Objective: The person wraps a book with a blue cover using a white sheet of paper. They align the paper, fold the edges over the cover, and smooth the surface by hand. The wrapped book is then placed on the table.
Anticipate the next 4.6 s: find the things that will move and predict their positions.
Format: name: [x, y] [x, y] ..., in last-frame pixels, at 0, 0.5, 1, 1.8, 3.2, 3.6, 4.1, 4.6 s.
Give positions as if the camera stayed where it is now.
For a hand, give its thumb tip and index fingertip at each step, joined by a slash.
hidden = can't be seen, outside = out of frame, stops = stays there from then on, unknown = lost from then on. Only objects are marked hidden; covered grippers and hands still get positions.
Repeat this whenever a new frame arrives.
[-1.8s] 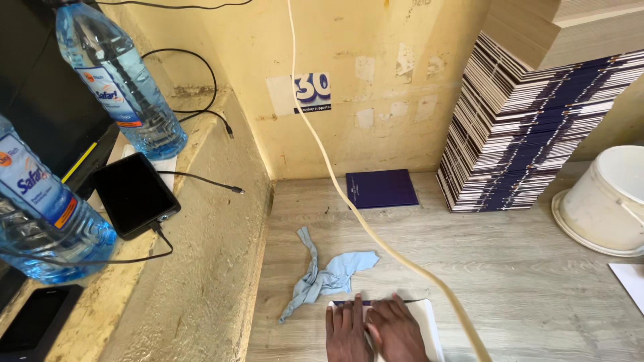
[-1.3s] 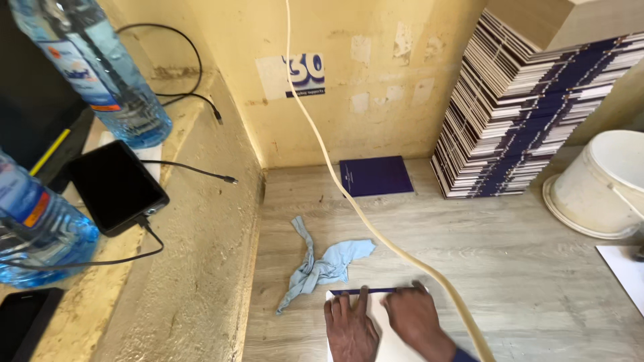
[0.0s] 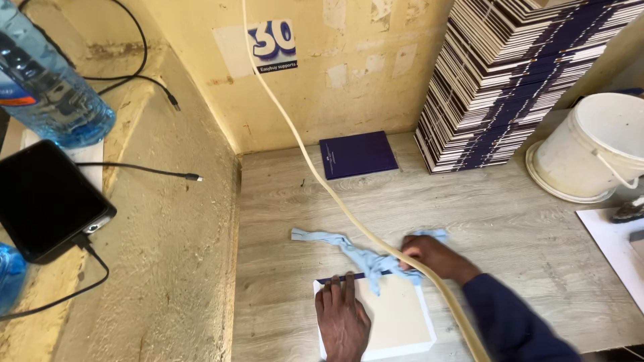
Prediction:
board with navy cover paper: [376, 316] [374, 314] [377, 331] [376, 312] [379, 321] [379, 324] [387, 330] [396, 337]
light blue rag: [370, 257] [301, 267] [294, 258] [294, 258] [352, 256] [349, 269] [293, 249] [293, 249]
left hand: [355, 307]/[350, 279] [367, 313]/[361, 302] outside/[367, 342] [332, 295]/[324, 288] [362, 313]/[359, 285] [359, 310]/[350, 288] unknown
right hand: [400, 275]/[403, 274] [315, 281]/[311, 287] [405, 306]/[388, 258] [374, 298]/[391, 277] [387, 286]/[394, 287] [388, 299]/[388, 298] [320, 278]/[314, 267] [407, 298]/[392, 308]

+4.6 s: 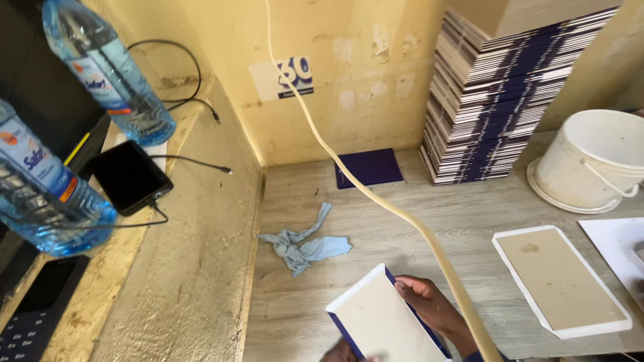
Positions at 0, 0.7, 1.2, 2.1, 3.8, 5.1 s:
board with navy cover paper: [387, 326] [380, 322] [378, 325] [381, 319] [378, 326] [387, 342]
light blue rag: [302, 247] [302, 247] [302, 247] [302, 247] [337, 263] [299, 248]
left hand: [374, 348]/[370, 326] [338, 302]/[343, 298] [338, 299]/[340, 294] [341, 292]/[358, 296] [360, 305]/[353, 289] outside/[358, 340]
right hand: [397, 289]/[384, 299] [396, 281]/[394, 277] [397, 279]/[391, 283] [412, 272]/[407, 271] [371, 284]/[373, 289] [388, 295]/[378, 290]

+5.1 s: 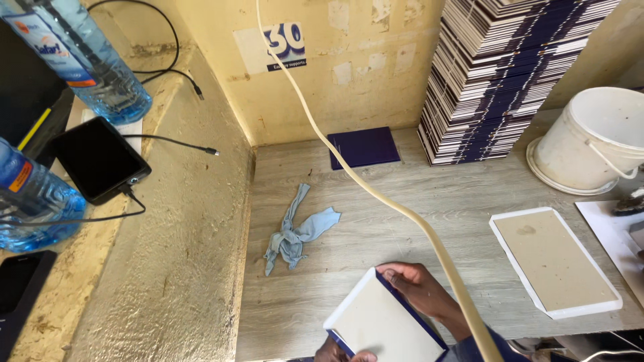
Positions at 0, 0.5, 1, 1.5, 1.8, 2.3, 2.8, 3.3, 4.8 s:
board with navy cover paper: [384, 327] [380, 317] [371, 316] [371, 313] [375, 313] [360, 311] [366, 320] [364, 314] [370, 163]
light blue rag: [294, 235] [294, 235] [294, 235] [294, 235] [294, 235] [294, 235] [294, 235] [336, 246] [299, 243]
left hand: outside/[355, 324] [336, 303]/[335, 295] [334, 293]/[328, 283] [327, 293]/[327, 277] [330, 293]/[338, 286] [320, 274]/[332, 269] [350, 290]/[343, 285] [348, 288]/[344, 287] [333, 301]/[326, 297]
right hand: [386, 281]/[376, 276] [391, 274]/[394, 273] [393, 274]/[389, 278] [398, 268]/[397, 274] [400, 269]/[402, 277] [362, 293]/[367, 267] [318, 263]/[297, 252] [369, 268]/[362, 271] [374, 177]/[374, 181]

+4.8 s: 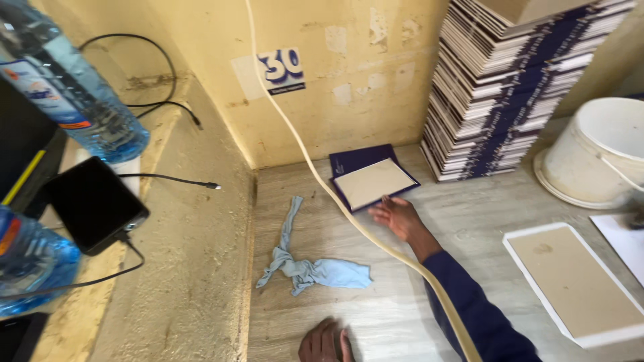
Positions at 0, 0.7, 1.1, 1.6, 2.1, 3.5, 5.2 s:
board with navy cover paper: [374, 183] [370, 166] stops
stained board with navy cover paper: [574, 283] [574, 283] [574, 281] [558, 284] [385, 352] [385, 338] hidden
left hand: [345, 332]/[337, 327] [548, 340]/[546, 341] [589, 356]/[590, 359] [520, 355]/[512, 342] [340, 361]/[329, 356] [364, 321]/[358, 292] unknown
right hand: [380, 197]/[380, 201] [599, 280]/[587, 277] outside [638, 323]/[626, 310] [393, 328]/[406, 328] [358, 291]/[346, 278] [380, 314]/[377, 320]

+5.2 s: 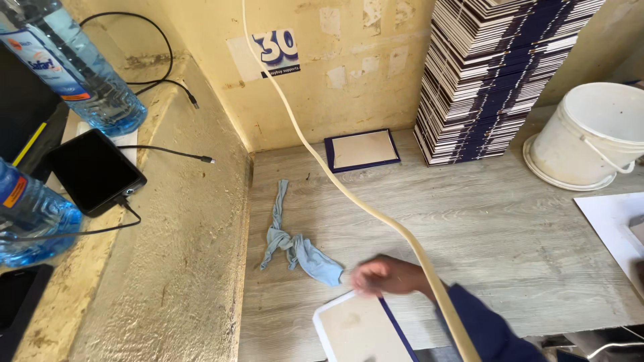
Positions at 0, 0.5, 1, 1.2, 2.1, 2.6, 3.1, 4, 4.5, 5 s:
stained board with navy cover paper: hidden [387, 325] [371, 305] [366, 311] [367, 310] [373, 311] [372, 303] [374, 308] [371, 309] [384, 335]
light blue rag: [297, 248] [297, 248] [297, 248] [297, 248] [297, 248] [297, 248] [342, 242] [344, 258] [289, 245] [295, 243]
right hand: [365, 291]/[362, 297] [388, 307]/[401, 293] [370, 292]/[385, 271] [344, 297]/[349, 276] [364, 307]/[371, 284] [339, 270]/[325, 268] [386, 268]/[389, 267] [385, 281]/[396, 279] [298, 265]/[317, 269] [376, 295]/[366, 289]

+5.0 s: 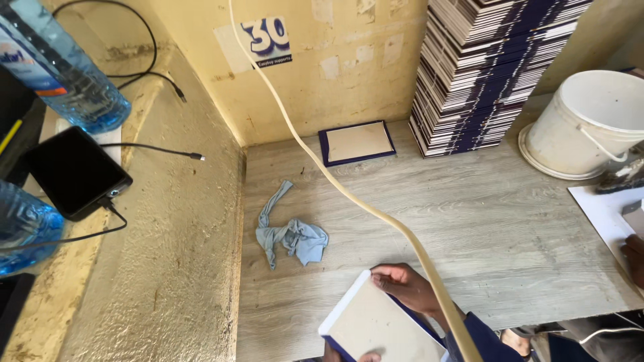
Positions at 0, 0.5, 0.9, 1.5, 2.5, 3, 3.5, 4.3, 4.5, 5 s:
stained board with navy cover paper: [382, 327] [386, 315] [372, 311] [376, 306] [372, 304] [372, 309] [377, 310] [372, 309] [375, 311] [365, 313]
light blue rag: [290, 235] [290, 235] [290, 235] [290, 235] [290, 235] [290, 235] [333, 239] [335, 232] [316, 234] [358, 195]
left hand: [379, 361]/[349, 324] [337, 298]/[332, 290] [328, 289]/[324, 283] [329, 281]/[327, 277] [334, 267]/[343, 263] [362, 293]/[354, 274] [362, 292]/[353, 269] [359, 292]/[350, 269] [361, 293]/[357, 276] [428, 356]/[430, 356]
right hand: [375, 288]/[365, 282] [392, 270]/[389, 271] [393, 263]/[397, 274] [398, 261]/[395, 270] [368, 284]/[379, 257] [332, 257]/[317, 249] [371, 264]/[364, 270] [373, 258]/[365, 265] [346, 262]/[340, 268] [372, 256]/[366, 227]

